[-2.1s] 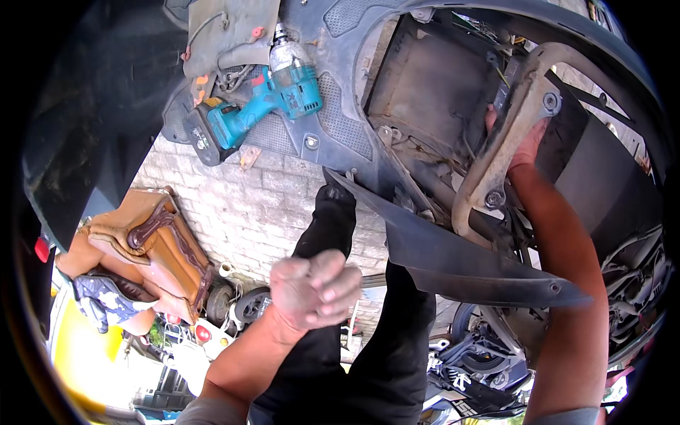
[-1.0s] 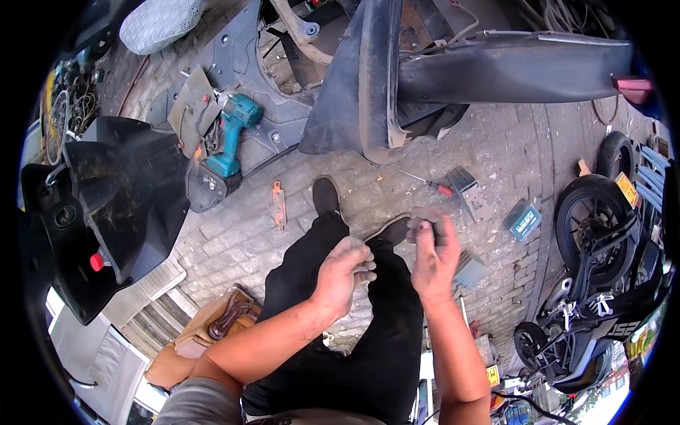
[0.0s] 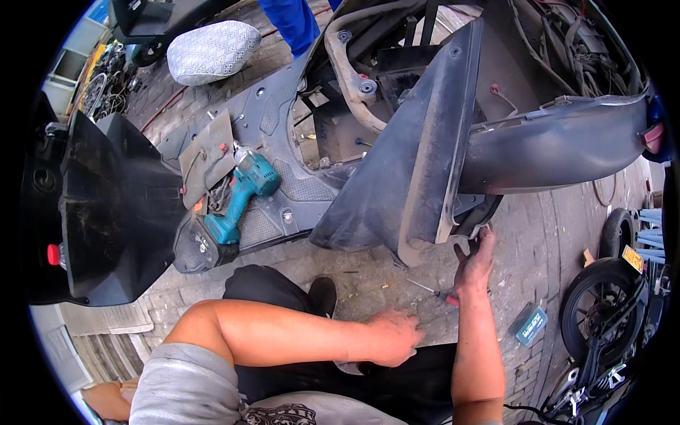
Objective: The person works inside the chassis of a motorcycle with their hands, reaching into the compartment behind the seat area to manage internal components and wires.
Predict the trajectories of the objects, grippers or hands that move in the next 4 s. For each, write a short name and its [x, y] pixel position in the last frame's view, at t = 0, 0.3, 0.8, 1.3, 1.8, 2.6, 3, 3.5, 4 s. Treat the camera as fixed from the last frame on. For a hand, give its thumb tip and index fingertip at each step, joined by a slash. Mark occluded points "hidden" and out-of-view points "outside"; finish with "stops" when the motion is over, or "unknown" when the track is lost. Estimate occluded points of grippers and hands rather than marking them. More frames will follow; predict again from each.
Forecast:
left hand: [409, 353]/[413, 335] [393, 326]/[393, 310] [401, 320]/[405, 308] [399, 317]/[403, 309] [403, 315]/[404, 304] [405, 317]/[405, 304] stops
right hand: [486, 226]/[481, 217] [486, 220]/[469, 215] [489, 219]/[472, 197] stops

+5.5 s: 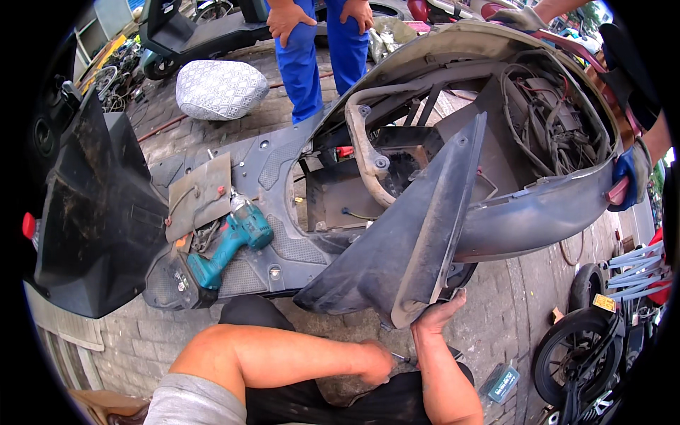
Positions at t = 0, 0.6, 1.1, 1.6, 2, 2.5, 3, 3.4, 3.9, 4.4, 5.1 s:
black wiring harness with connector: hidden hidden hidden hidden hidden [328, 161] [325, 159] [321, 150] [321, 147] [323, 153] [321, 169]
left hand: [384, 381]/[381, 369] [382, 383]/[381, 370] [383, 383]/[382, 369] [383, 380]/[381, 371] [383, 378]/[384, 369] [318, 180]/[321, 177] [319, 189]/[322, 189] [317, 166]/[313, 167] [320, 164]/[315, 161] [324, 158]/[328, 162] [429, 377]/[427, 367]
right hand: [462, 290]/[449, 270] [462, 290]/[448, 270] [461, 291]/[446, 271] [465, 290]/[452, 269] [464, 289]/[448, 268] [460, 288]/[445, 268] [459, 286]/[446, 267] [457, 283]/[444, 264] stops

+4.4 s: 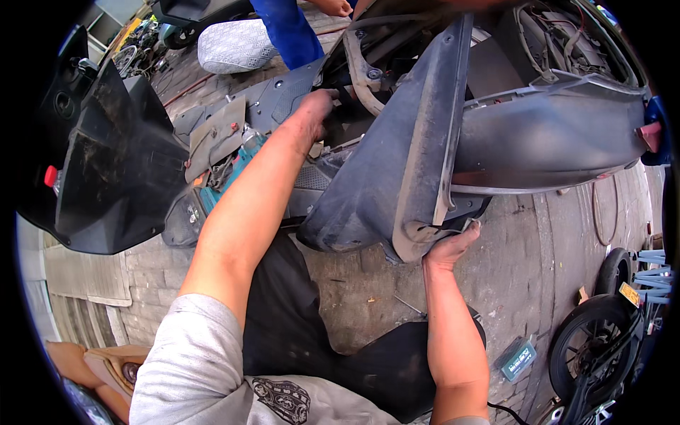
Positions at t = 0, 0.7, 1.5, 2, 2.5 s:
black wiring harness with connector: [338, 89] [322, 93] hidden hidden hidden
left hand: [338, 93]/[344, 98] [430, 328]/[429, 315] [375, 320]/[377, 317] stops

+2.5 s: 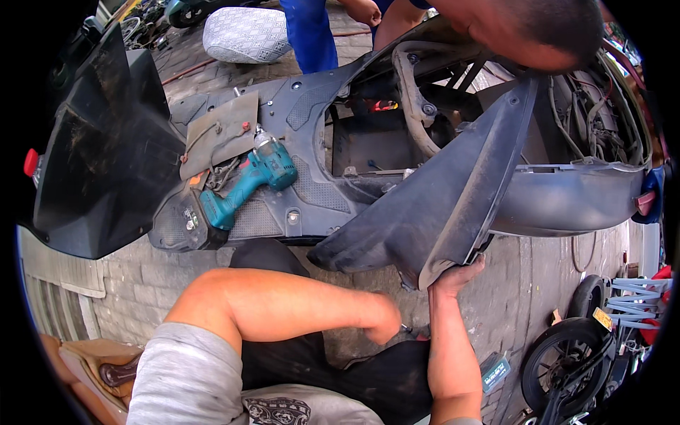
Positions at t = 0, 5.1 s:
left hand: [373, 334]/[372, 330] [345, 150]/[348, 147]
right hand: [482, 256]/[471, 235] [586, 201]/[613, 173]

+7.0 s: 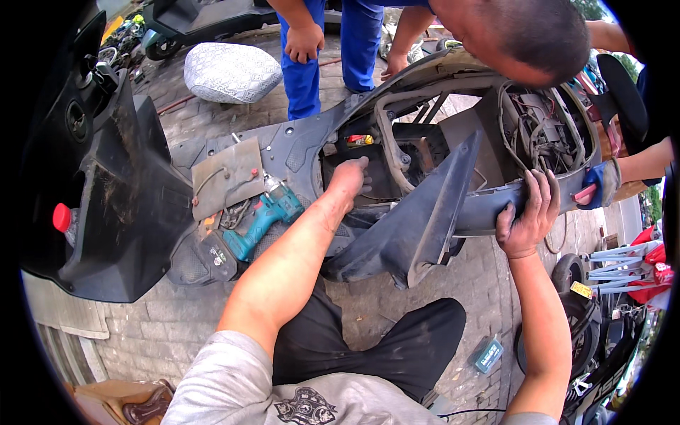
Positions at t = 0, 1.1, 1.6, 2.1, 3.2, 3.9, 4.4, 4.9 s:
left hand: [365, 156]/[365, 162] [393, 187]/[387, 191] [397, 188]/[389, 190] [371, 171]/[359, 174] [322, 168]/[323, 175] [317, 171]/[320, 179] [330, 154]/[328, 158] [324, 161]/[322, 161]
right hand: [514, 205]/[531, 170] [514, 205]/[532, 171] [518, 204]/[534, 170] [529, 200]/[536, 163] [550, 192]/[553, 158] stops

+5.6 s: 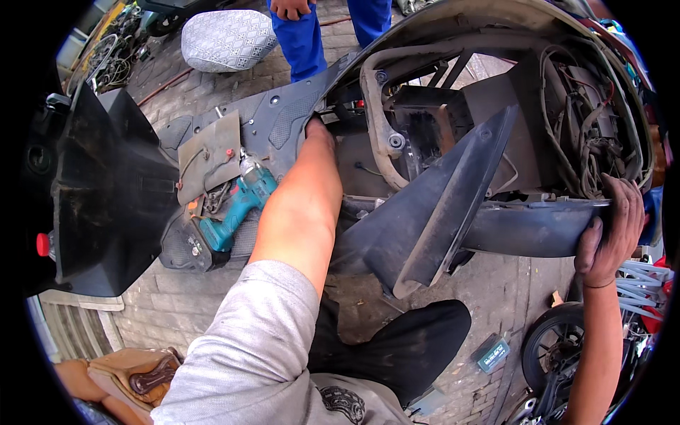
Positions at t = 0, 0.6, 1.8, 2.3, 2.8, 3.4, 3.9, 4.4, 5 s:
left hand: [321, 138]/[319, 136] [327, 131]/[320, 130] [321, 127]/[316, 123] [318, 124]/[315, 123] [335, 143]/[333, 143] [331, 150]/[329, 152] [337, 138]/[335, 141] [340, 121]/[337, 125] [335, 122]/[332, 123]

